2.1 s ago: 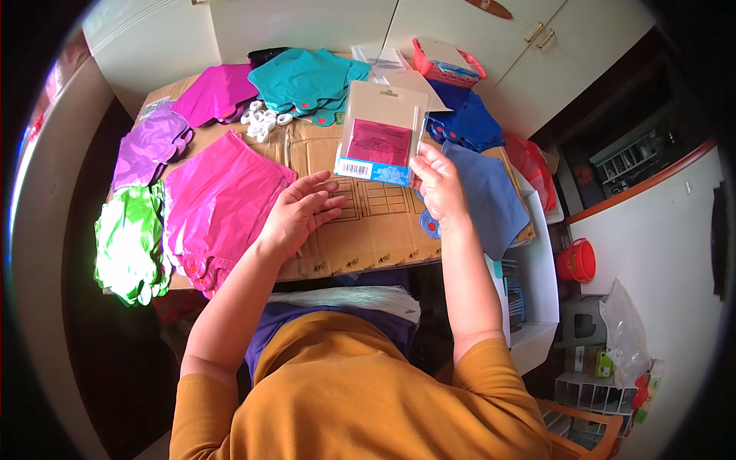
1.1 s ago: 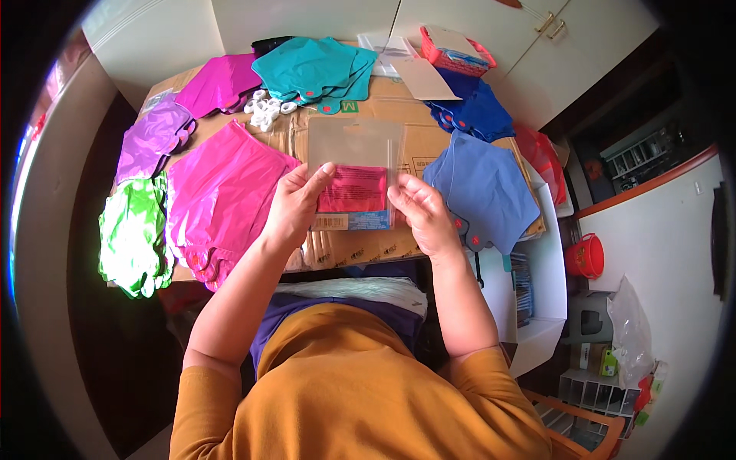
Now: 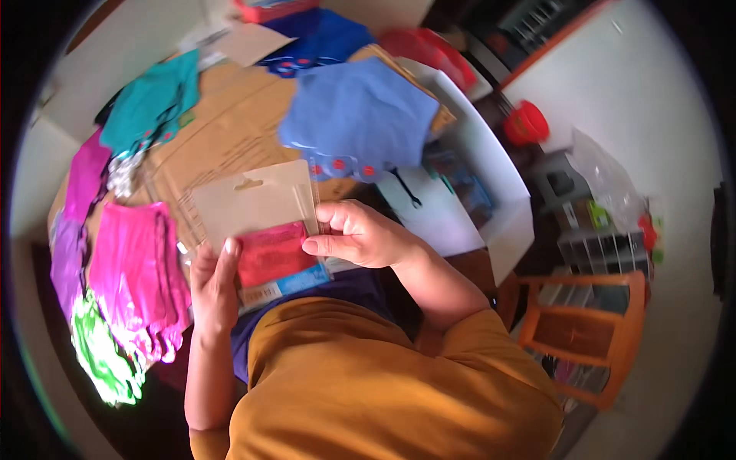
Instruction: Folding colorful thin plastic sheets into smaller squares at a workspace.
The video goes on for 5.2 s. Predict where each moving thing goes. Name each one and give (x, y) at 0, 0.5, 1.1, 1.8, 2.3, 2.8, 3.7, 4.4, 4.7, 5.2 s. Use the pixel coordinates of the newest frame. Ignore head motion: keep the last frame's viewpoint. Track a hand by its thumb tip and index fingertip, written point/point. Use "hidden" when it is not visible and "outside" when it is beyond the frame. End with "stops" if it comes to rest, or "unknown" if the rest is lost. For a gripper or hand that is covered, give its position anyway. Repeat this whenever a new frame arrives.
clear packet with card and folded pink foil: (263, 233) (465, 138) hidden hidden hidden hidden hidden hidden hidden hidden
pink foil sheet: (136, 267) (136, 267) (136, 267) (136, 267) (136, 267) (135, 266) (123, 265) (137, 118) (201, 196) (197, 181)
left hand: (229, 240)/(237, 229) (244, 263)/(251, 245) (241, 281)/(248, 266) (162, 346)/(159, 341) (154, 349)/(144, 333) (153, 342)/(151, 335) (148, 347)/(139, 332) (149, 327)/(129, 296) (148, 326)/(130, 293) (123, 379)/(109, 368)
right hand: (303, 252)/(292, 239) (482, 144)/(477, 137) (441, 160)/(439, 158) (262, 229)/(252, 230) (164, 300)/(151, 298) (169, 313)/(144, 307) (141, 305)/(144, 295) (121, 115)/(120, 106) (251, 256)/(208, 233) (234, 254)/(216, 205)

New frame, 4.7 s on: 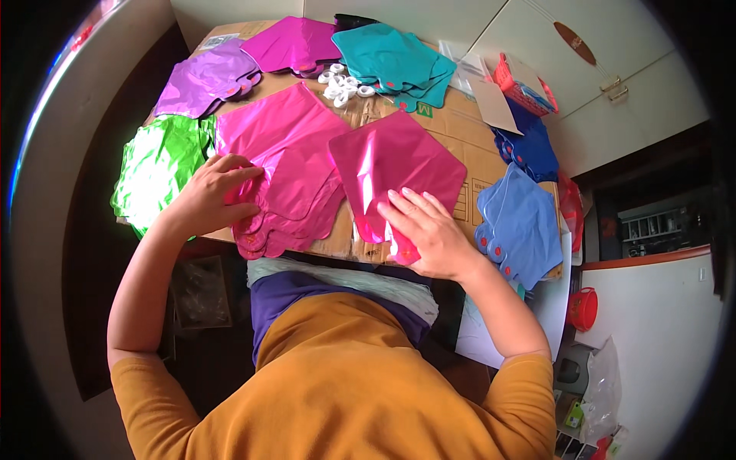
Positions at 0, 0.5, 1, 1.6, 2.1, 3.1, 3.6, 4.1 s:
pink foil sheet: (397, 175) (414, 166) (409, 171) stops
bunch of foil sheets with green on top: (161, 164) (161, 164) (156, 168) (151, 159) (214, 12) (207, 66) (206, 64) outside
left hand: (249, 210)/(261, 170) (167, 218)/(164, 196) (176, 219)/(177, 209) (163, 194)/(160, 180) (177, 210)/(168, 184) (226, 92)/(228, 93) (224, 92)/(223, 87) (223, 102)/(208, 91)
right hand: (395, 251)/(385, 206) (401, 242)/(408, 194) (190, 187)/(183, 187) (175, 177)/(182, 176) outside (243, 82)/(236, 84) (223, 69)/(221, 69) outside

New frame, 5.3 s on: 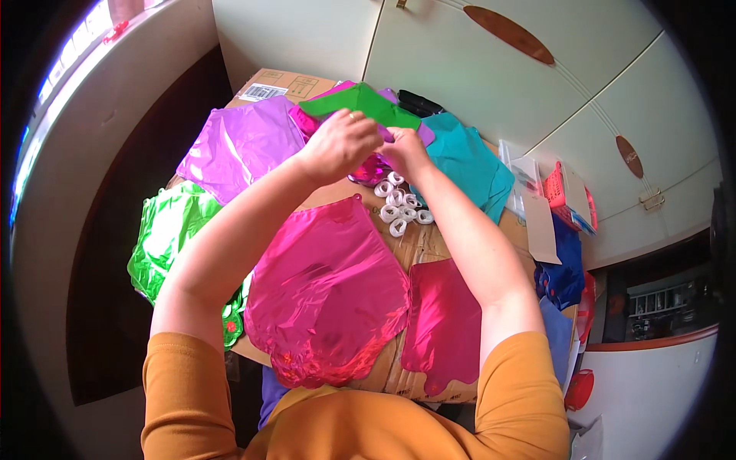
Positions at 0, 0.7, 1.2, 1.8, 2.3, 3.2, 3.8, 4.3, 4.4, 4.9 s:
bunch of foil sheets with green on top: (362, 109) (508, 44) (453, 150) (455, 148) (457, 143) (631, 239) (592, 263) (637, 228) (613, 237) (568, 251)
left hand: (369, 152)/(380, 139) (358, 165)/(354, 145) (430, 206)/(442, 201) (441, 192)/(436, 189) (458, 187)/(463, 183) (531, 270)/(541, 266) (538, 276)/(551, 273) (540, 279)/(543, 277) (543, 282)/(545, 281) (545, 277)/(546, 272)
right hand: (367, 144)/(368, 139) (559, 26)/(560, 22) (456, 188)/(457, 186) (454, 200)/(455, 184) (456, 179)/(461, 174) (635, 261)/(638, 258) (600, 269)/(601, 266) (636, 253)/(638, 249) (595, 268)/(597, 263) (556, 285)/(555, 280)

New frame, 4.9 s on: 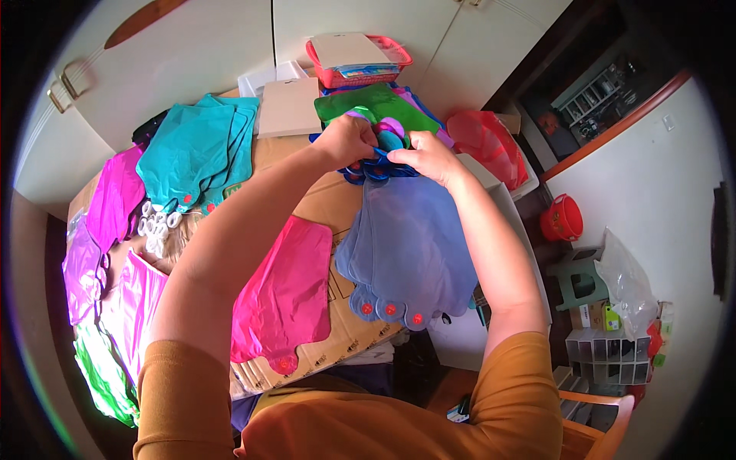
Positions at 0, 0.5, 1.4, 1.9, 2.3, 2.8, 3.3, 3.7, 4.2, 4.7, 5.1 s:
bunch of foil sheets with green on top: (377, 110) (378, 110) (444, 207) (435, 233) (434, 230) (434, 231) (432, 230) (428, 233) (428, 231) (427, 225) (491, 183)
left hand: (371, 156)/(371, 150) (377, 161)/(382, 151) (403, 318)/(426, 309) (411, 304)/(413, 299) (416, 296)/(420, 287) (434, 284)/(423, 270) (419, 291)/(422, 275) (414, 308)/(422, 298) (434, 288)/(421, 277) (446, 287)/(451, 275) (413, 297)/(418, 268)
right hand: (390, 154)/(390, 150) (383, 143)/(394, 137) (454, 264)/(456, 254) (436, 283)/(440, 270) (436, 291)/(439, 272) (427, 294)/(433, 279) (427, 300)/(433, 279) (432, 293)/(432, 274) (416, 302)/(430, 268) (429, 280)/(433, 263) (530, 188)/(526, 183)

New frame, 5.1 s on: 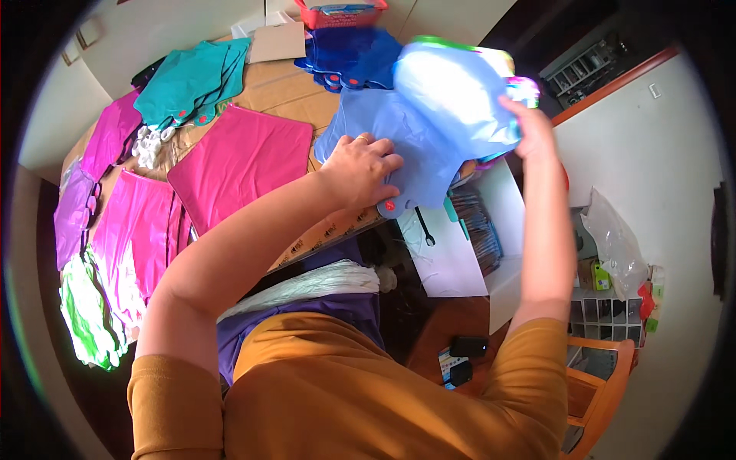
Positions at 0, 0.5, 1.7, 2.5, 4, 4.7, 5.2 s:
bunch of foil sheets with green on top: (462, 94) (441, 4) (227, 248) (249, 244) (261, 225) (269, 220) (269, 219)
left hand: (392, 193)/(395, 166) (379, 224)/(384, 201) (223, 306)/(274, 271) (287, 316)/(301, 309) (304, 288)/(314, 283) (299, 280)/(307, 280) (274, 277)/(296, 273)
right hand: (499, 96)/(496, 95) (427, 15)/(427, 12) (290, 335)/(265, 284) (317, 207)/(305, 190) (231, 143)/(250, 137) (236, 142)/(248, 143) (247, 139)/(251, 138)

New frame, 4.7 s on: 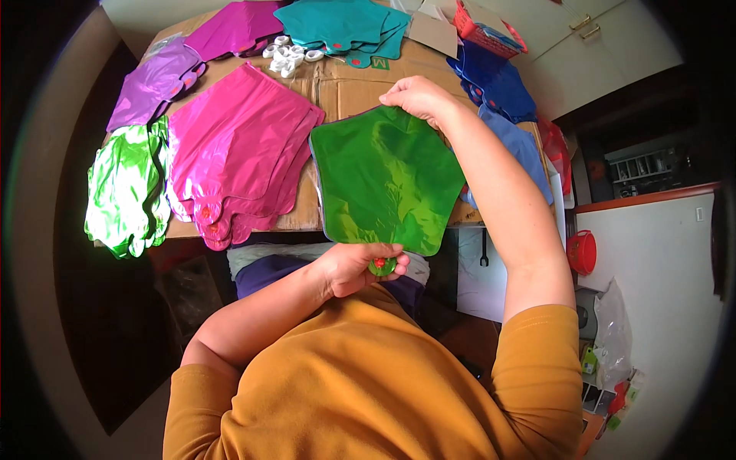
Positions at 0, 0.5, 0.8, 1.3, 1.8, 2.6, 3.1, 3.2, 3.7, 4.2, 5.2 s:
bunch of foil sheets with green on top: (386, 181) (382, 180) (383, 178) (384, 182) (386, 180) (387, 177) (393, 175) (395, 176) (410, 173) (388, 175) (408, 174)
left hand: (397, 245)/(401, 248) (380, 232)/(397, 238) (395, 241)/(399, 246) (400, 245)/(403, 253) (401, 242)/(403, 251) (396, 235)/(400, 238) (395, 237)/(394, 246) (397, 238)/(395, 246) (411, 240)/(410, 259) (394, 232)/(391, 241) (394, 241)/(389, 242)
right hand: (378, 98)/(385, 104) (382, 101)/(383, 102) (379, 92)/(382, 97) (393, 95)/(392, 100) (389, 93)/(388, 96) (392, 103)/(383, 100) (397, 96)/(393, 92) (399, 91)/(397, 87) (358, 137)/(343, 121) (344, 127)/(332, 129) (401, 143)/(392, 137)

